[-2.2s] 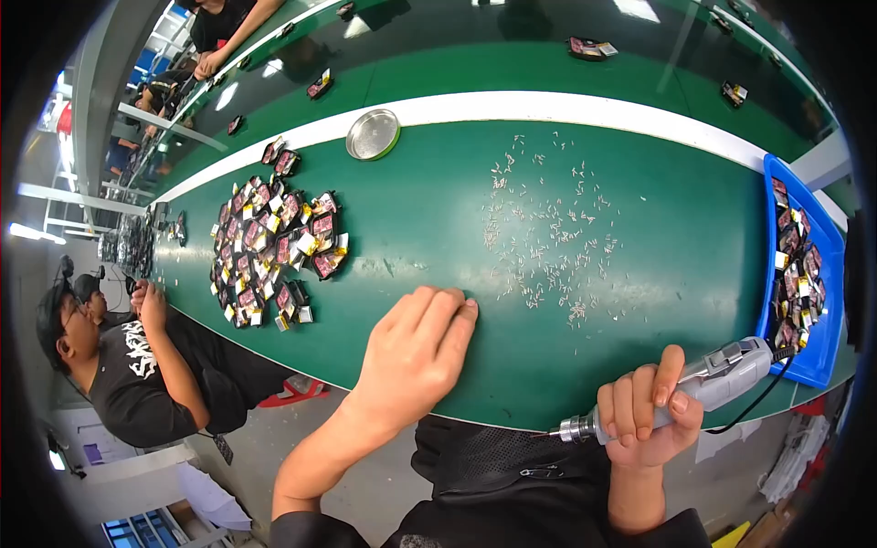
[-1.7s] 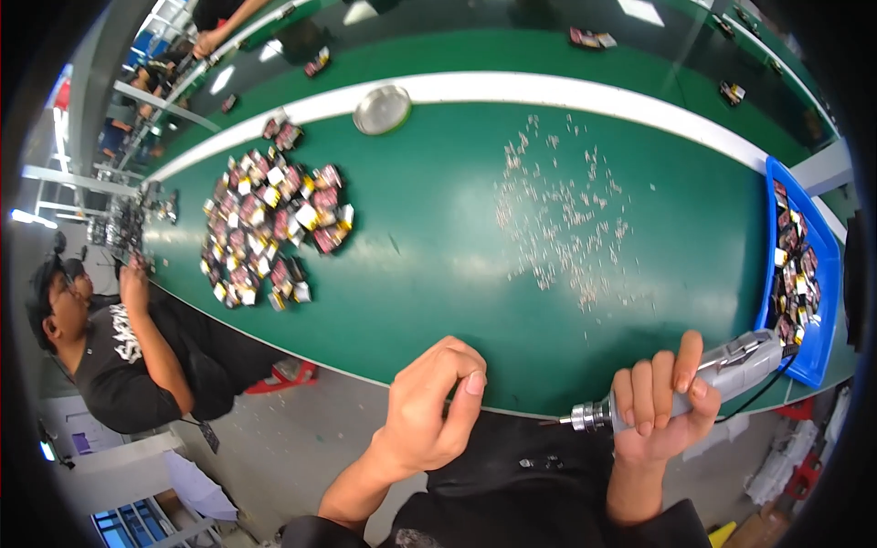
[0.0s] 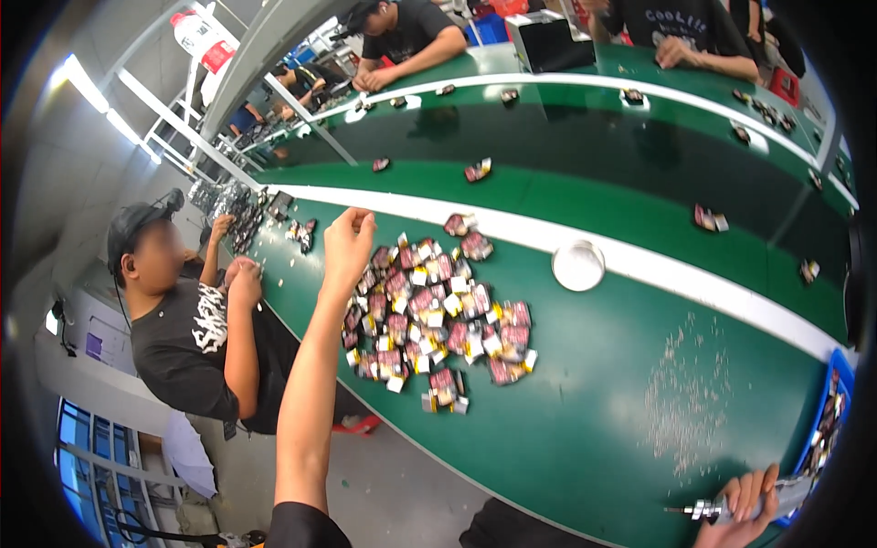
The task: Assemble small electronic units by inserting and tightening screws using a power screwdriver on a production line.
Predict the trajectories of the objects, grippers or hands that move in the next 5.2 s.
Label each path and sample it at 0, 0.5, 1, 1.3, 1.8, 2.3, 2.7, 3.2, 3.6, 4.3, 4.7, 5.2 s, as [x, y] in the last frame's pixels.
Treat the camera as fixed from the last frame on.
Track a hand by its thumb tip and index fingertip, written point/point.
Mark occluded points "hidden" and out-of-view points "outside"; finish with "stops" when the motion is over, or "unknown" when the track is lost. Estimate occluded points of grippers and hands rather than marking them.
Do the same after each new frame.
grey power screwdriver: [747, 503] [746, 505] [744, 506] [744, 507] outside outside outside outside outside [692, 535] [702, 539] [724, 530]
black electronic unit with red board: hidden [380, 161] [386, 177] [480, 244] [610, 473] [609, 478] [620, 517] [621, 520] [616, 527] [621, 526] hidden hidden
left hand: [377, 217]/[372, 219] [386, 166]/[377, 159] [385, 179]/[381, 176] [463, 275]/[478, 252] [585, 487]/[607, 478] [584, 484]/[607, 471] [592, 520]/[618, 506] [585, 531]/[615, 511] [577, 539]/[608, 516] [591, 532]/[606, 519] [588, 540]/[609, 522] [465, 356]/[475, 326]

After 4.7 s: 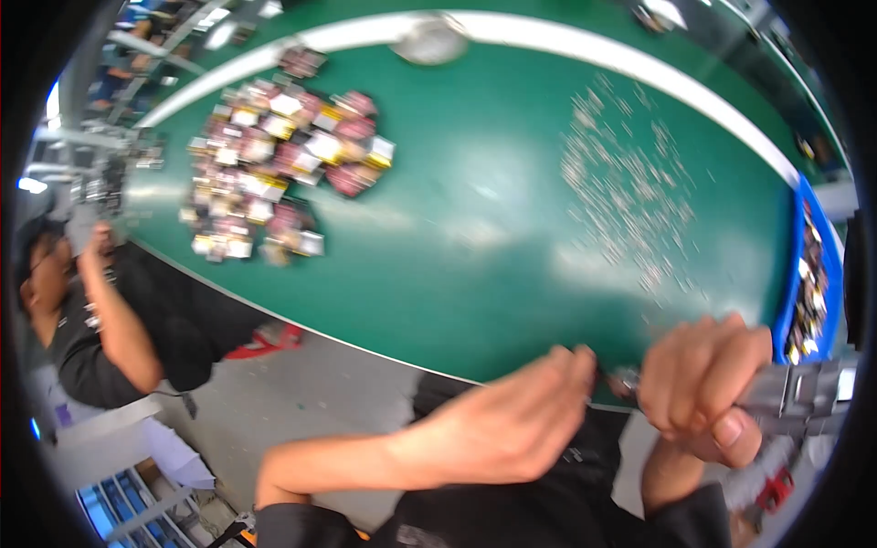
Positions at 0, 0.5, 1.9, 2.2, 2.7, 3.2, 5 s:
grey power screwdriver: [726, 390] [729, 371] [724, 374] [727, 399] [712, 408] [714, 412] hidden
tiny silver screw: hidden hidden hidden [535, 394] [558, 423] [570, 412] hidden
left hand: [543, 408]/[562, 377] [290, 200]/[287, 155] [513, 310]/[524, 307] [535, 391]/[541, 390] [549, 415]/[561, 416] [566, 404]/[558, 405] [231, 48]/[235, 24]
right hand: [717, 426]/[701, 416] [742, 365]/[728, 368] [734, 367]/[722, 368] [781, 386]/[770, 383] [781, 396]/[769, 391] [774, 405]/[760, 400] unknown

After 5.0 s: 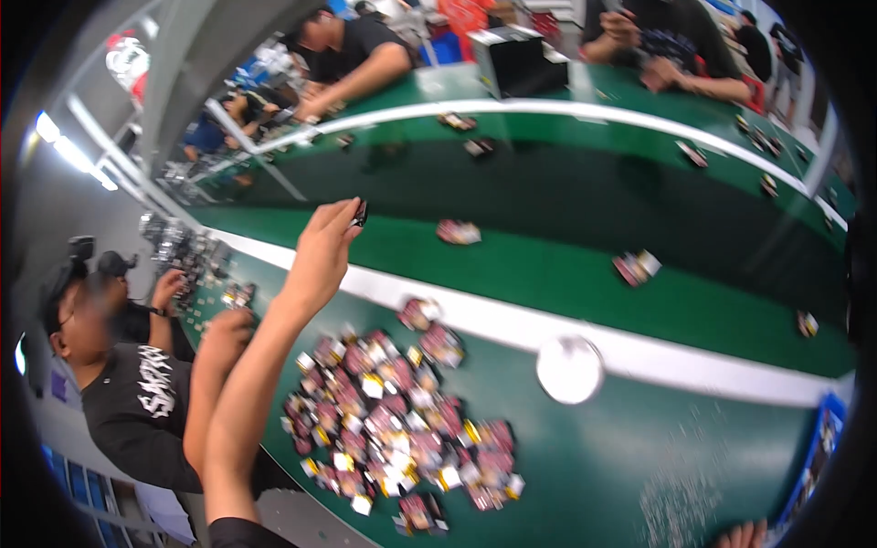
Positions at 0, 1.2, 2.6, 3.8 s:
black electronic unit with red board: [359, 214] outside outside hidden
left hand: [350, 233]/[357, 205] outside outside [389, 428]/[380, 399]

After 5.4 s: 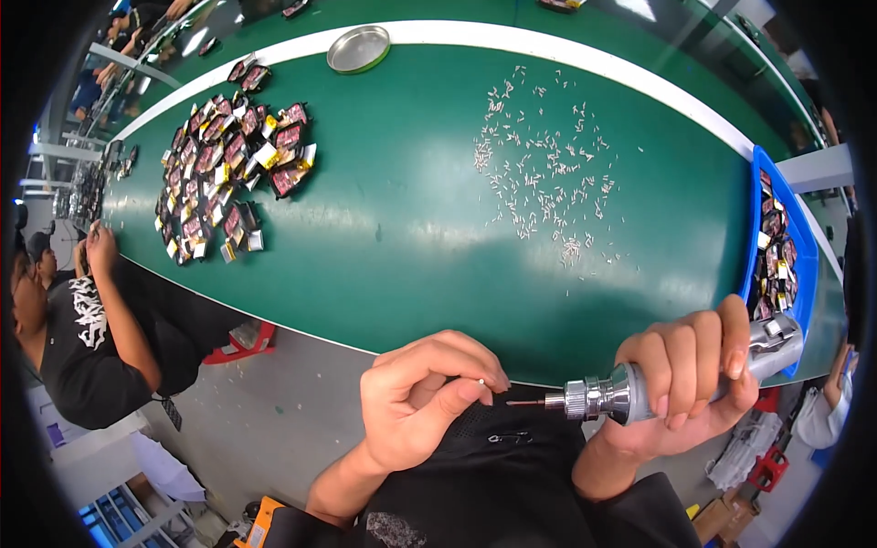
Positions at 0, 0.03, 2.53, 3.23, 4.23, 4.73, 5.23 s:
grey power screwdriver: [678, 377] [675, 380] hidden [647, 382] [585, 409] [629, 412] [634, 343]
black electronic unit with red board: hidden hidden [224, 47] [456, 288] [515, 344] [512, 356] [512, 356]
left hand: [481, 381]/[486, 378] [480, 384]/[490, 382] [222, 61]/[223, 45] [435, 315]/[451, 276] [481, 366]/[497, 337] [471, 375]/[491, 342] [475, 372]/[487, 346]
right hand: [741, 365]/[728, 362] [745, 370]/[731, 365] [720, 297]/[713, 298] [664, 376]/[652, 376] [536, 419]/[531, 402] [660, 425]/[640, 416] [701, 338]/[680, 339]

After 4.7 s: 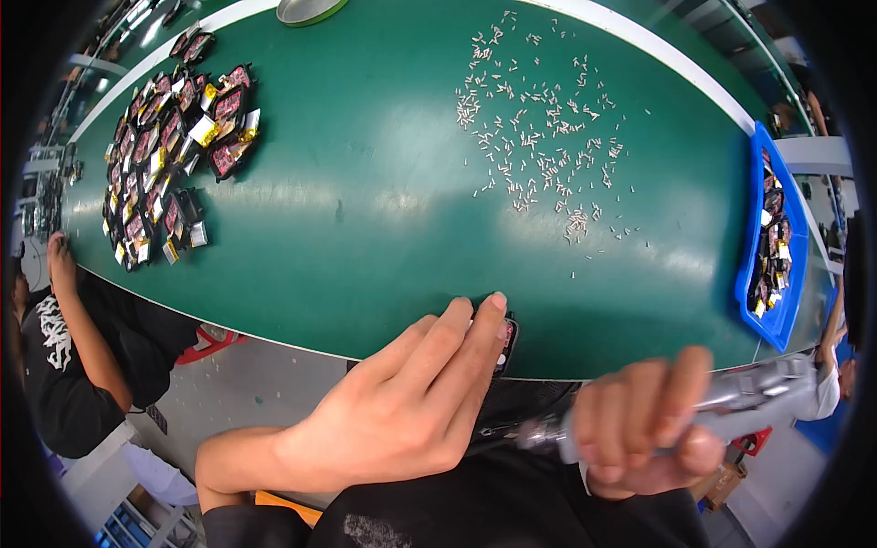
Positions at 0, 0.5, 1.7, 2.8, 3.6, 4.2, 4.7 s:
grey power screwdriver: [658, 415] [672, 338] [708, 343] [690, 327] [682, 337] [672, 341] [672, 344]
left hand: [458, 368]/[480, 329] [462, 364]/[476, 333] [136, 173]/[120, 138] [436, 49]/[451, 34] [324, 240]/[332, 227] [380, 365]/[383, 345] [382, 352]/[370, 356]
right hand: [696, 431]/[669, 418] [756, 337]/[726, 334] [728, 335]/[711, 334] [690, 329]/[676, 327] [705, 317]/[691, 318] [709, 321]/[698, 323] [710, 323]/[698, 325]

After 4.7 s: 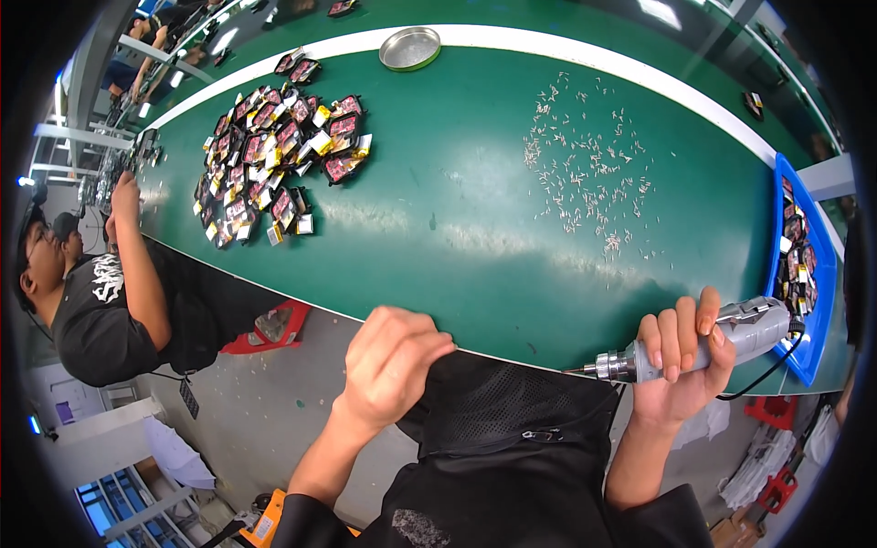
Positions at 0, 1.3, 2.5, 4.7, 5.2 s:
grey power screwdriver: [688, 347] [691, 379] [702, 387] hidden [735, 311]
black electronic unit with red board: hidden hidden hidden [195, 80] [283, 47]
tiny silver screw: hidden [535, 389] [554, 388] hidden hidden
left hand: [448, 341]/[440, 339] [527, 369]/[537, 394] [551, 372]/[550, 389] [197, 81]/[193, 82] [269, 83]/[281, 41]
right hand: [720, 328]/[710, 330] [754, 371]/[745, 362] [771, 390]/[753, 381] unknown

